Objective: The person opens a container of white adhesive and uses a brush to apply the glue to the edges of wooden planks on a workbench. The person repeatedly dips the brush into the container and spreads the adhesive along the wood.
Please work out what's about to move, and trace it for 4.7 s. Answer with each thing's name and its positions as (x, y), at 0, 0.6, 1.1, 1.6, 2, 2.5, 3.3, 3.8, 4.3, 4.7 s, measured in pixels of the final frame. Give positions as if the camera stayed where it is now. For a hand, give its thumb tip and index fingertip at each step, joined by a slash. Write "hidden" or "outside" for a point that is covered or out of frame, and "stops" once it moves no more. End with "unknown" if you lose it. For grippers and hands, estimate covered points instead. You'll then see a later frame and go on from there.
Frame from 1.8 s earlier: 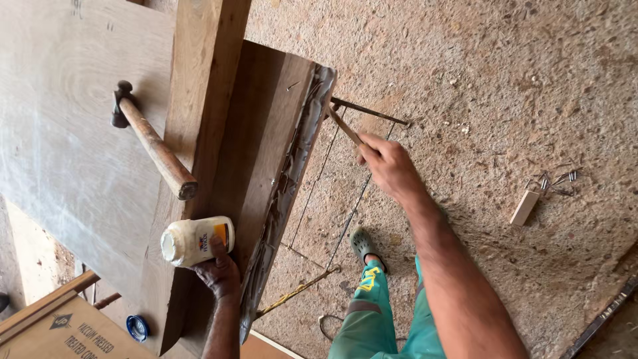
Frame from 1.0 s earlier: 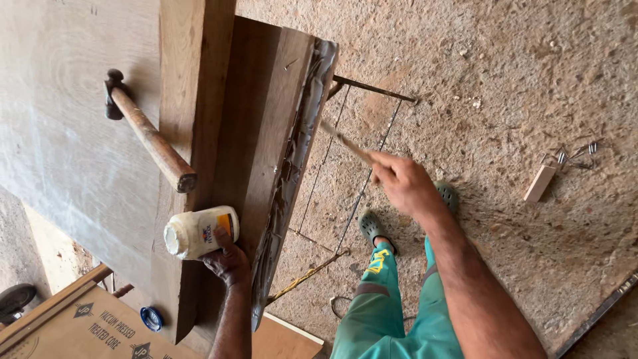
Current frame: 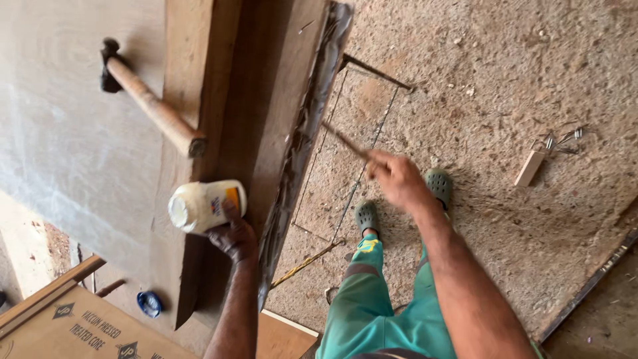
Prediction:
white glue jar: (207, 206) (213, 198) (225, 202) (223, 253) (222, 216) (224, 192) (215, 195) (210, 196) stops
long wooden glue stick: (395, 177) (396, 178) (355, 292) outside (364, 317) (357, 304) (340, 304) (342, 294) (342, 309) (341, 312)
left hand: (226, 201)/(207, 204) (242, 197)/(208, 202) (241, 215)/(205, 200) (242, 266)/(194, 246) (243, 232)/(201, 216) (242, 196)/(209, 199) (230, 196)/(190, 202) (232, 199)/(190, 208) (231, 200)/(195, 200) (230, 202)/(194, 200)
right hand: (365, 166)/(358, 153) (370, 158)/(362, 145) (319, 264)/(310, 240) (266, 316)/(279, 294) (337, 298)/(332, 281) (324, 295)/(320, 287) (304, 299)/(298, 293) (315, 286)/(310, 281) (306, 295)/(300, 283) (309, 308)/(304, 301)

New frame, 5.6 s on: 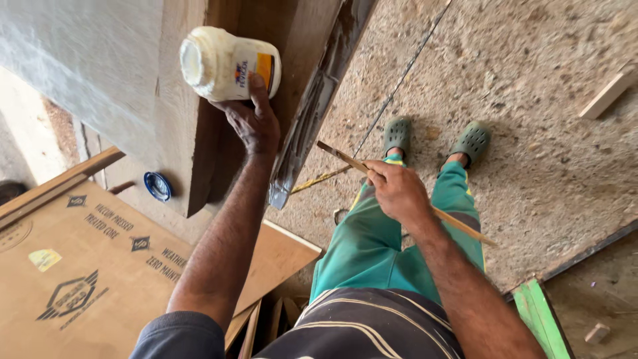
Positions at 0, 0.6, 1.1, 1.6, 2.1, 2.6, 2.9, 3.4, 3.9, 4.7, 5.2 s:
white glue jar: (230, 67) (255, 63) (271, 110) (238, 72) (226, 72) (227, 81) (220, 82) (221, 83) (219, 80) (267, 67) (254, 53)
long wooden glue stick: (406, 193) (446, 190) (490, 222) (426, 200) (415, 167) (429, 161) (417, 148) (401, 166) (425, 143) outside (483, 120)
left hand: (258, 76)/(213, 73) (280, 82)/(224, 54) (289, 127)/(232, 91) (264, 80)/(222, 76) (255, 77)/(216, 86) (255, 83)/(205, 96) (250, 86)/(208, 95) (250, 86)/(204, 95) (250, 80)/(218, 92) (291, 84)/(231, 63) (284, 69)/(248, 64)
right hand: (365, 166)/(362, 162) (352, 137)/(350, 110) (341, 149)/(356, 147) (381, 182)/(379, 165) (370, 149)/(366, 144) (384, 125)/(383, 114) (382, 115)/(381, 108) (368, 120)/(356, 120) (388, 109)/(386, 104) (265, 50)/(288, 46) (423, 99)/(419, 69)

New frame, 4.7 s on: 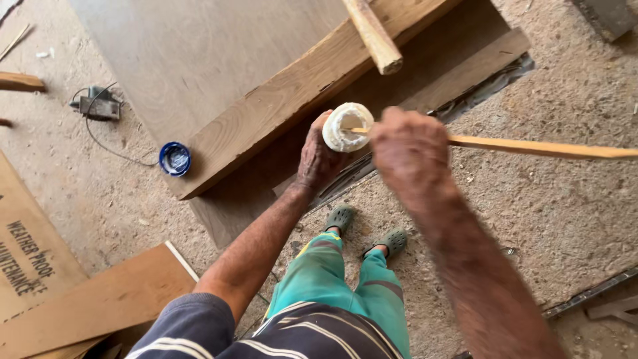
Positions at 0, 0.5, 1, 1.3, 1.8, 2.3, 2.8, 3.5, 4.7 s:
white glue jar: (347, 128) (325, 110) (312, 110) (308, 109) (313, 107) (307, 108) (304, 111) (321, 104) (63, 300)
long wooden glue stick: (488, 144) (456, 225) (419, 225) (431, 207) (440, 198) (441, 187) (440, 198) (397, 232) (347, 270)
left hand: (351, 145)/(328, 112) (340, 132)/(313, 112) (330, 125)/(301, 111) (327, 126)/(292, 109) (330, 127)/(292, 107) (326, 127)/(285, 107) (326, 129)/(284, 108) (339, 126)/(308, 110) (88, 305)/(54, 297)
right hand: (385, 127)/(396, 133) (430, 198)/(431, 181) (398, 184)/(398, 177) (417, 173)/(414, 167) (431, 164)/(427, 160) (439, 155)/(433, 144) (434, 162)/(429, 154) (381, 199)/(381, 195) (335, 246)/(339, 233)

